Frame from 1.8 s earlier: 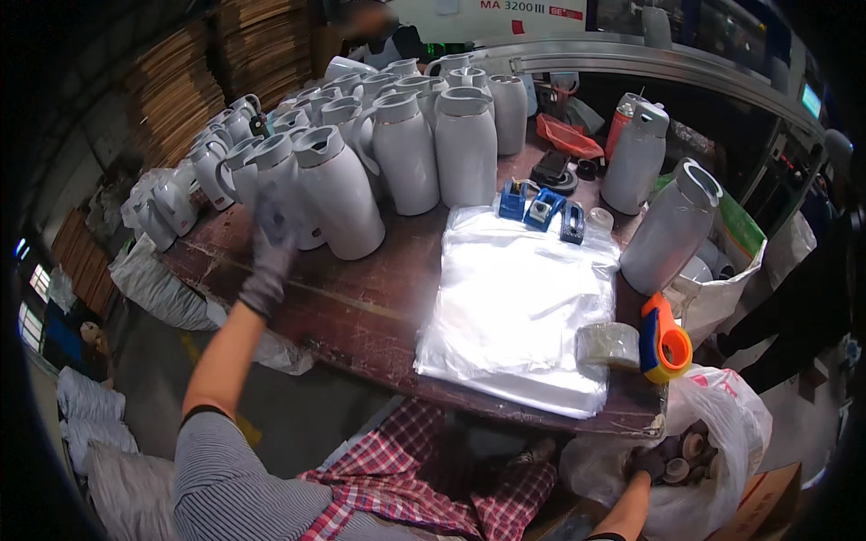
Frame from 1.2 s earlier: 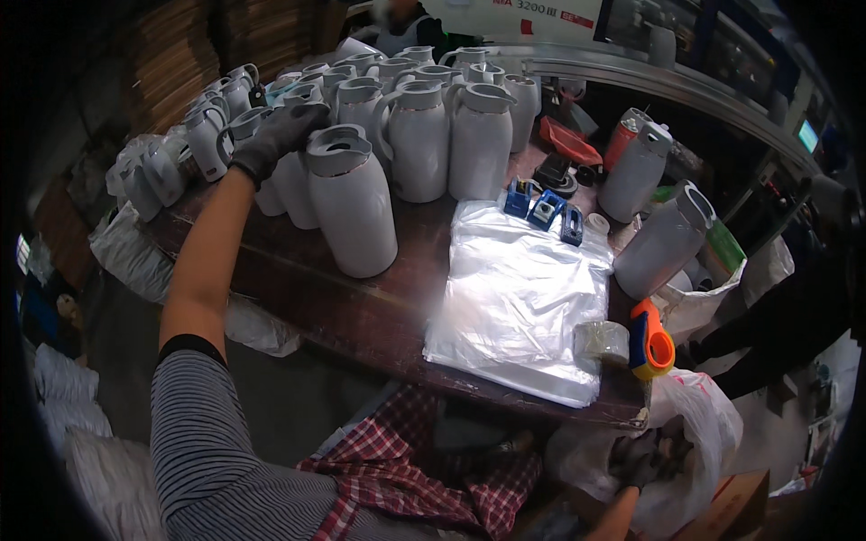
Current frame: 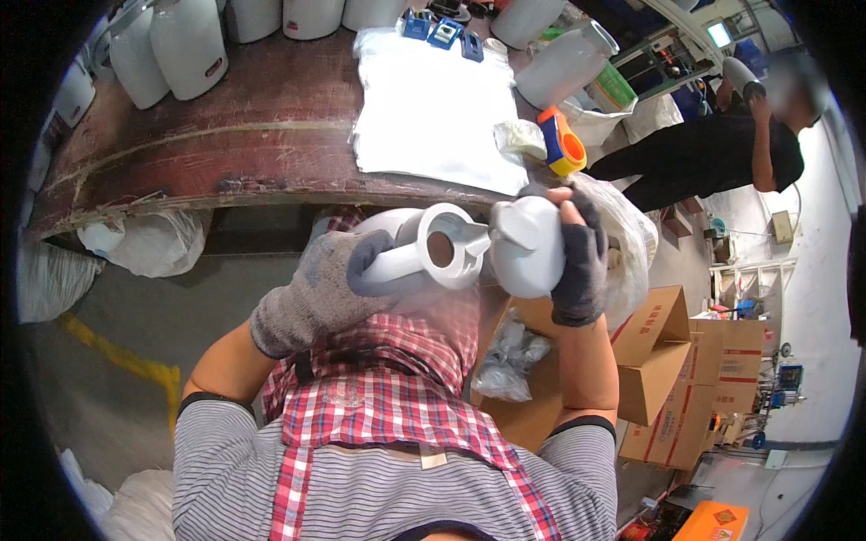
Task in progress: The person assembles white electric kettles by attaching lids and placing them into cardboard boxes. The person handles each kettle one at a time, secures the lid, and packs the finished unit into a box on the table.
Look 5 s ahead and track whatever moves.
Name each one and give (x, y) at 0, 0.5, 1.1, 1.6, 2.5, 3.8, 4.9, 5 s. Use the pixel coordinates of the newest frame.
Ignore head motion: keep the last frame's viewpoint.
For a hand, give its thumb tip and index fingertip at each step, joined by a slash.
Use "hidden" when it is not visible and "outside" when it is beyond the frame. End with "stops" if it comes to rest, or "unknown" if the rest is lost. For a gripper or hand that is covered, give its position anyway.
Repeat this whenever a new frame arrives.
white kettle: (413, 246) (407, 272) (408, 271) (426, 283) (379, 271) (386, 274) stops
white kettle lid: (525, 246) (491, 272) (487, 272) (481, 292) (405, 174) (419, 180) stops
clear plastic bag: (436, 115) (436, 115) (436, 115) (436, 115) (436, 115) (421, 125) stops
left hand: (401, 299)/(396, 254) (443, 312)/(431, 275) (442, 312)/(435, 275) (424, 315)/(433, 280) (378, 198)/(383, 176) (403, 117)/(391, 124) (405, 112)/(402, 101) (403, 114)/(400, 99)
right hand: (555, 208)/(536, 200) (491, 298)/(515, 218) (526, 285)/(496, 230) (493, 313)/(469, 263) (454, 115)/(457, 119) (451, 93)/(440, 97) (455, 96)/(443, 99) (461, 97)/(447, 99)

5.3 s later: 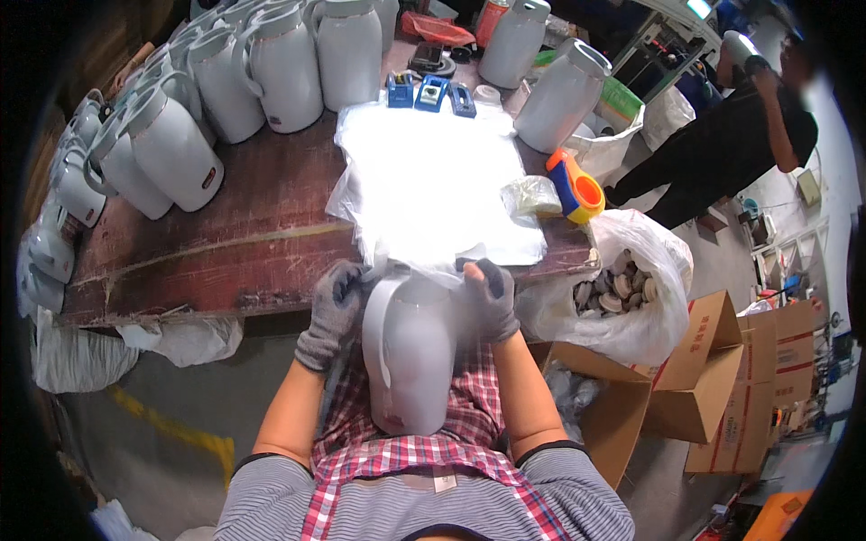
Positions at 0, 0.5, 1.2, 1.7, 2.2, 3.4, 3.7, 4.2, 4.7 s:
white kettle: (409, 352) (414, 361) (439, 371) (559, 453) (493, 477) hidden hidden hidden hidden
clear plastic bag: (417, 264) (413, 281) (439, 364) (565, 455) (498, 478) hidden hidden hidden hidden
white kettle: (175, 150) (175, 150) (175, 150) (175, 150) (175, 150) (175, 150) (186, 151) (208, 192) (372, 381)
white kettle lid: hidden hidden hidden hidden hidden hidden (630, 326) (586, 356) (546, 345)
left hand: (366, 281)/(365, 271) (365, 324)/(368, 313) (393, 471)/(399, 450) (429, 375)/(449, 367) (352, 356)/(362, 349) (117, 101)/(93, 101) (176, 91)/(161, 78) (167, 211)/(153, 168) (383, 494)/(418, 495)
right hand: (467, 267)/(466, 280) (464, 312)/(463, 304) (486, 305)/(458, 296) (600, 502)/(610, 484) (471, 454)/(476, 449) (601, 309)/(617, 294) (637, 336)/(644, 327) (613, 361)/(602, 337) (584, 352)/(565, 309)

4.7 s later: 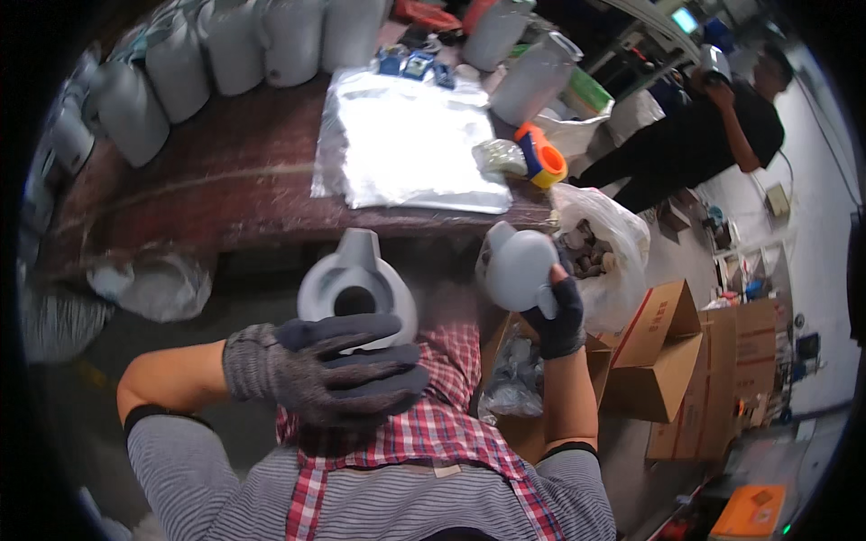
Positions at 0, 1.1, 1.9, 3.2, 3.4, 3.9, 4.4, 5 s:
white kettle: (355, 308) (401, 321) (422, 338) (415, 320) (411, 327) (410, 324) (406, 304) (389, 281)
white kettle lid: (520, 268) (472, 291) (481, 312) (483, 304) (481, 317) (482, 320) (472, 287) (402, 236)
left hand: (373, 401)/(411, 392) (444, 324)/(438, 250) (428, 334)/(453, 285) (442, 345)/(467, 248) (433, 350)/(465, 253) (426, 348)/(467, 250) (432, 323)/(438, 222) (448, 274)/(476, 206)
right hand: (555, 270)/(536, 238) (477, 331)/(449, 242) (488, 352)/(437, 350) (480, 344)/(475, 251) (488, 350)/(445, 295) (496, 321)/(500, 296) (491, 335)/(474, 274) (448, 263)/(447, 248)

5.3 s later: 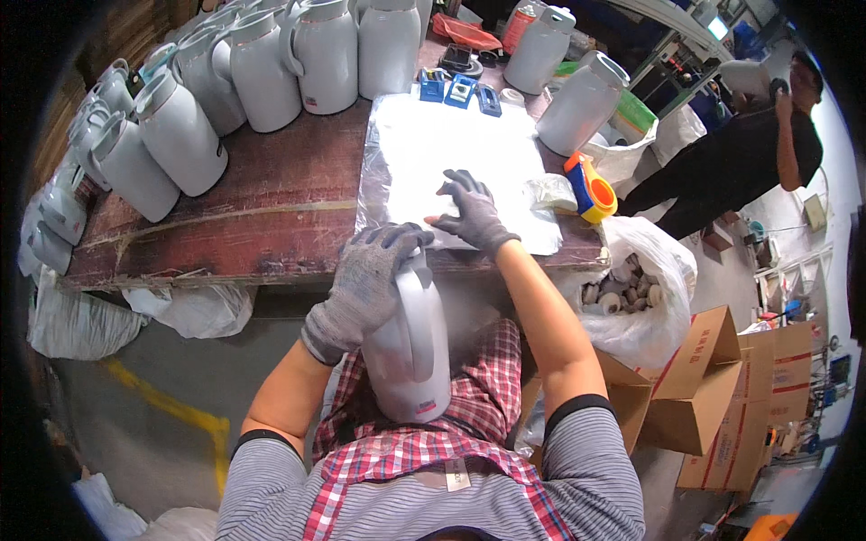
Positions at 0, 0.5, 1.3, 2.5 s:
white kettle: (406, 341) (430, 335) (435, 346) (452, 334)
white kettle lid: (406, 246) (437, 254) (447, 265) hidden
clear plastic bag: (453, 169) (429, 204) (446, 259) (456, 326)
left hand: (424, 281)/(432, 231) (428, 187)/(430, 184) (397, 287)/(397, 280) (391, 425)/(401, 414)
right hand: (433, 211)/(444, 194) (440, 168)/(433, 169) (473, 294)/(483, 280) (520, 332)/(527, 303)

